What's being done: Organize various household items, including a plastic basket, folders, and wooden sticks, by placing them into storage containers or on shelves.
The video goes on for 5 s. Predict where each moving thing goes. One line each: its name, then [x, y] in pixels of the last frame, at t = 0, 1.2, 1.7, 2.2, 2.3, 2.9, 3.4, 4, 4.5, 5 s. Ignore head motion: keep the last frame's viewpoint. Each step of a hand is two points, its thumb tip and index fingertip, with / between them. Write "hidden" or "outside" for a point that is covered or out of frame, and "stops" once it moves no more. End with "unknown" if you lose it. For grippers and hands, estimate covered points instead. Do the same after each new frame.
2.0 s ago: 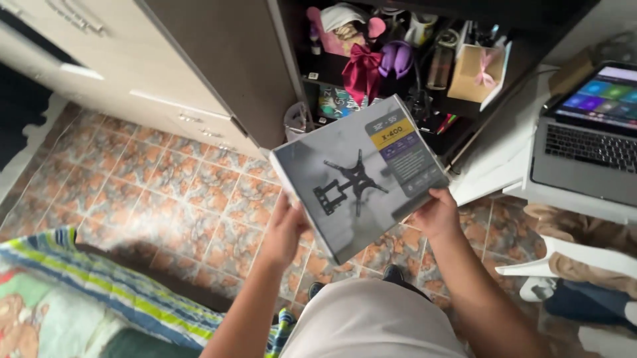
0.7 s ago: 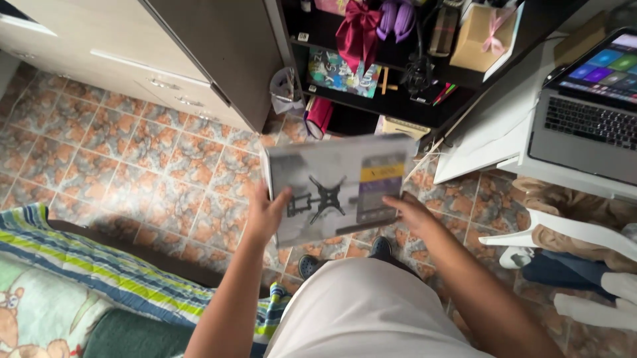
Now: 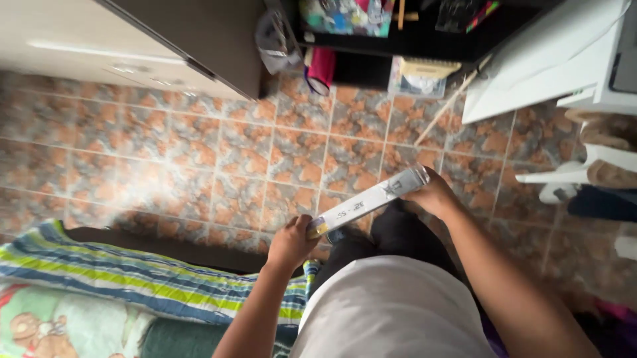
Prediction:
TV wall mount box: [368, 201] [339, 90] hidden hidden hidden [341, 61] stops
left hand: [317, 237]/[309, 220] [341, 92]/[331, 83] [335, 95]/[327, 90] [335, 110]/[327, 104] [335, 124]/[327, 118] [322, 174]/[316, 168] [372, 231]/[366, 213] [527, 261]/[529, 236] outside outside
right hand: [404, 196]/[405, 180] [340, 81]/[341, 77] unknown

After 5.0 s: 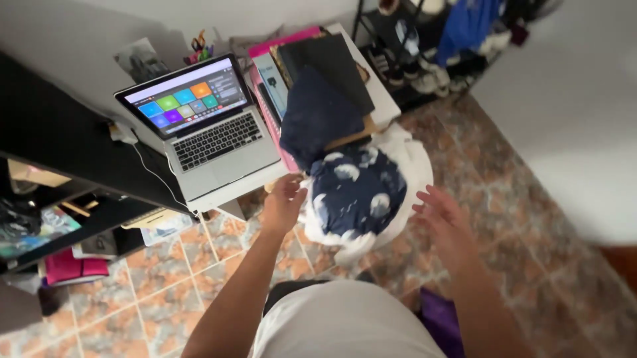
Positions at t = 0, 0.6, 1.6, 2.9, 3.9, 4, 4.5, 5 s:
navy blue cloth: [317, 114] [319, 112] [413, 78] [363, 94] [377, 88] [386, 73] [373, 95] [406, 100]
black remote control: hidden [290, 62] [303, 70] [392, 103] [383, 59] hidden hidden hidden
plain black notebook: [328, 72] [328, 72] [328, 72] [328, 72] [328, 72] [328, 72] [338, 70] [356, 71]
left hand: [305, 191]/[295, 176] [301, 148]/[285, 151] [333, 107]/[300, 95] [351, 133]/[349, 120] [366, 82]/[358, 68] [346, 79]/[332, 65] [341, 105]/[315, 88] [346, 114]/[332, 93]
right hand: [427, 208]/[429, 187] [413, 153]/[410, 136] [430, 85]/[422, 77] [385, 108]/[392, 100] [368, 95]/[360, 74] [393, 62]/[392, 56] [365, 87]/[363, 85] [391, 88]/[384, 83]

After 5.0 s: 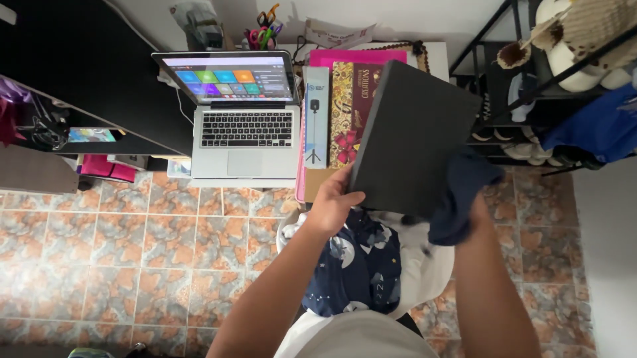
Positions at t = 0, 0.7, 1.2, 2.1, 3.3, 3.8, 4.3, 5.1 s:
navy blue cloth: [460, 194] [420, 144] [430, 150] [452, 176] [466, 186] [465, 193] [467, 185] [470, 193]
plain black notebook: [413, 139] [379, 114] [381, 125] [398, 140] [422, 147] [418, 148] [421, 142] [430, 149]
starry forest painting with black folder: hidden hidden hidden [314, 107] [314, 107] [325, 98] [329, 93] [317, 95]
light blue selfie stick box: [316, 117] [319, 119] [323, 119] [342, 130] [369, 140] [367, 137] [366, 136] [368, 148]
gold and maroon chocolate box: [354, 109] hidden hidden hidden hidden hidden hidden [386, 75]
brown paper envelope: [318, 184] [318, 184] [347, 178] [360, 191] [374, 200] [365, 196] [362, 191] [368, 209]
bright pink folder: [356, 57] [356, 57] [360, 61] [385, 71] [411, 77] [411, 74] [411, 62] [416, 65]
left hand: [365, 196]/[365, 160] [317, 154]/[304, 136] [327, 155]/[307, 135] [341, 164]/[307, 159] [320, 167]/[298, 150] [343, 151]/[335, 157] [350, 153]/[347, 145] [344, 156]/[323, 144]
right hand: [451, 168]/[448, 155] [440, 117]/[457, 120] [424, 140]/[422, 135] [445, 169]/[436, 160] [457, 177]/[448, 164] [457, 183]/[453, 172] [452, 175]/[446, 163] [466, 185]/[459, 174]

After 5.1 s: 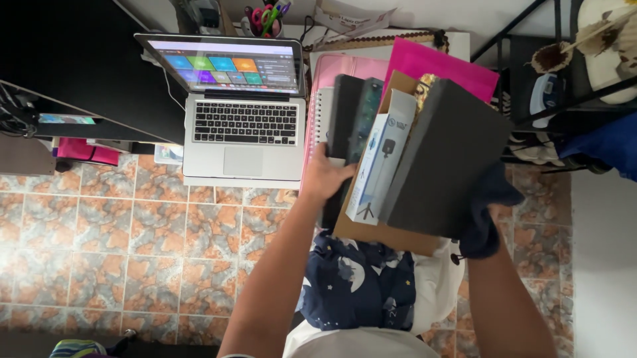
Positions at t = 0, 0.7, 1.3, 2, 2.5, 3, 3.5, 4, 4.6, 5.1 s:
navy blue cloth: [488, 209] [485, 198] [450, 175] [449, 236] [428, 223] [511, 245] [404, 237] [397, 239] [416, 232] [412, 209]
plain black notebook: [448, 159] [435, 153] [394, 144] [407, 151] [402, 152] [516, 124] [366, 167] [344, 178] [340, 191] [331, 187]
starry forest painting with black folder: [353, 129] [298, 162] [219, 203] [328, 284] [226, 270] [318, 268] [308, 240] [334, 306] [362, 326] [354, 304]
light blue selfie stick box: [382, 157] [370, 159] [332, 157] [332, 157] [332, 157] hidden hidden hidden hidden hidden
gold and maroon chocolate box: [424, 89] [399, 96] hidden hidden [431, 180] [431, 180] [431, 180] [431, 180] [431, 180] [409, 156]
brown paper envelope: [386, 236] [391, 232] [434, 153] stops
bright pink folder: [443, 66] [421, 70] [392, 86] stops
left hand: [357, 167]/[333, 151] [271, 179]/[248, 158] [187, 234]/[157, 210] [250, 238]/[233, 205] [187, 264]/[167, 237] [257, 215]/[243, 186] [302, 190]/[297, 179] [298, 182]/[278, 177] [304, 211]/[280, 176] [293, 203]/[280, 185]
right hand: [484, 200]/[476, 186] [451, 161]/[445, 151] [460, 163]/[454, 155] [429, 217]/[431, 184] [437, 185]/[432, 179] [448, 193]/[436, 193] [418, 193]/[404, 198] [389, 216]/[394, 213] [419, 191]/[409, 195] [410, 180]/[404, 168]

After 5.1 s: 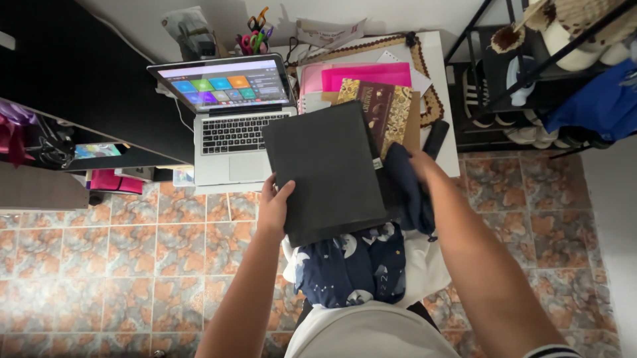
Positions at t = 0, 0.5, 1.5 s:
navy blue cloth: [408, 187] [417, 192] [432, 200]
plain black notebook: [324, 167] [326, 169] [352, 148]
starry forest painting with black folder: [333, 231] [334, 234] [348, 210]
gold and maroon chocolate box: [380, 117] [401, 116] [401, 116]
left hand: [292, 183]/[280, 172] [291, 182]/[287, 172] [320, 161]/[291, 144]
right hand: [402, 159]/[396, 150] [422, 156]/[416, 152] [461, 159]/[449, 154]

